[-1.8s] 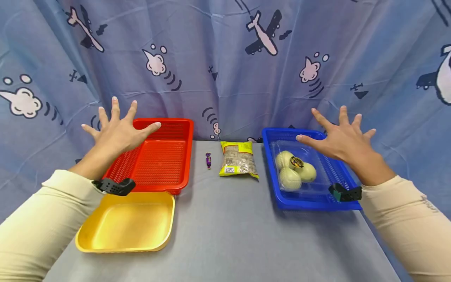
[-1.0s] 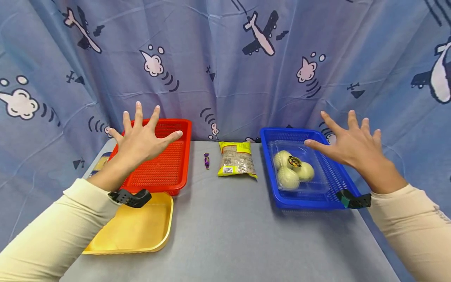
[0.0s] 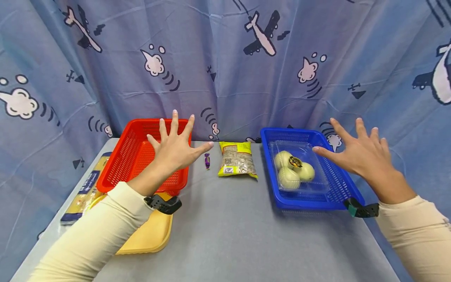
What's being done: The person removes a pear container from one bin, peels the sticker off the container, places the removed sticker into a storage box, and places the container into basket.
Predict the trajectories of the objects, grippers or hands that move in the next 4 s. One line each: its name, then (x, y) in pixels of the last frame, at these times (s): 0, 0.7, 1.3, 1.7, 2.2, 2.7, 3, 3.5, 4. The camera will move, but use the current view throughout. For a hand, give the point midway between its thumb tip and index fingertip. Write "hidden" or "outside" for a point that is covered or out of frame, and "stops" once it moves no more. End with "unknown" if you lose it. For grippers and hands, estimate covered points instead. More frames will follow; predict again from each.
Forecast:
left hand: (210, 128) (232, 138) (247, 147) unknown

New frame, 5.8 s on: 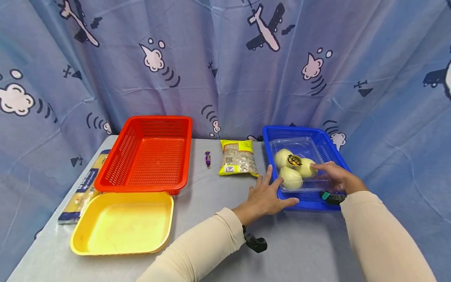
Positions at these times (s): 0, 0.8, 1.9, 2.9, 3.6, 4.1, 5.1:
clear plastic container of pears: (301, 164) (307, 159) (317, 156) (317, 157) (308, 159) (296, 161) (274, 167)
right hand: (317, 167) (330, 159) (341, 155) (348, 153) (337, 154) (328, 155) (307, 164)

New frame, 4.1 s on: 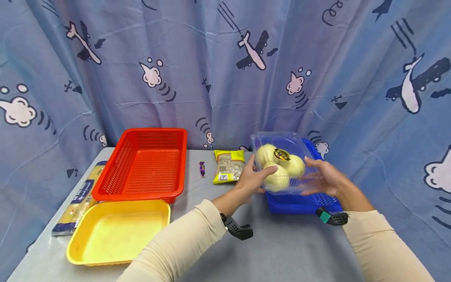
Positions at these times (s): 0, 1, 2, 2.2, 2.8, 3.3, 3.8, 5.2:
clear plastic container of pears: (283, 162) (264, 167) (240, 178) (237, 182) (229, 192) (223, 198) (221, 201) (222, 203)
left hand: (271, 158) (250, 164) (226, 178) (222, 181) (214, 192) (209, 198) (209, 202) (208, 206)
right hand: (312, 159) (294, 167) (269, 180) (265, 184) (257, 194) (251, 200) (249, 203) (252, 197)

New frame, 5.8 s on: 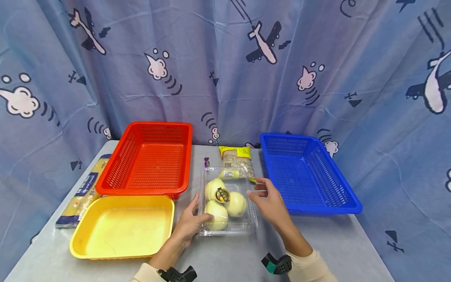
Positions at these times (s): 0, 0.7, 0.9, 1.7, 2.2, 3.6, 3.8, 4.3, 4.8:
right hand: (258, 185) (246, 176) (244, 175) (234, 178) (229, 181) (226, 191) (227, 191) (232, 187) (234, 185)

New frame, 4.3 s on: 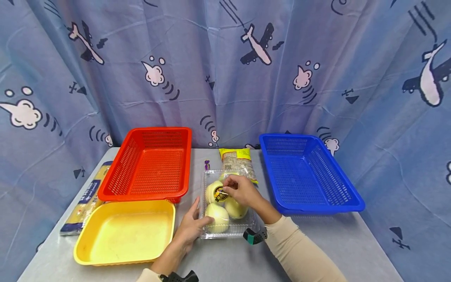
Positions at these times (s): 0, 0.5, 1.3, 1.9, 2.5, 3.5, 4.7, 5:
left hand: (213, 207) (213, 207) (210, 202) (204, 197) (198, 196) (175, 199) (149, 206) (143, 208)

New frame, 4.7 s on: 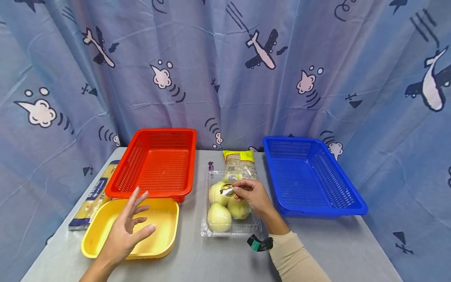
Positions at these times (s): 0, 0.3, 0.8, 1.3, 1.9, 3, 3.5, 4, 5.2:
round black and yellow sticker: (227, 190) (226, 190) (227, 190) (227, 191) (228, 190) (228, 191) (228, 191) (224, 188) (189, 187)
left hand: (155, 203) (148, 205) (139, 206) (133, 211) (121, 214) (107, 223) (110, 228) stops
right hand: (241, 187) (241, 188) (240, 188) (241, 188) (241, 188) (241, 188) (241, 188) (238, 186) (203, 184)

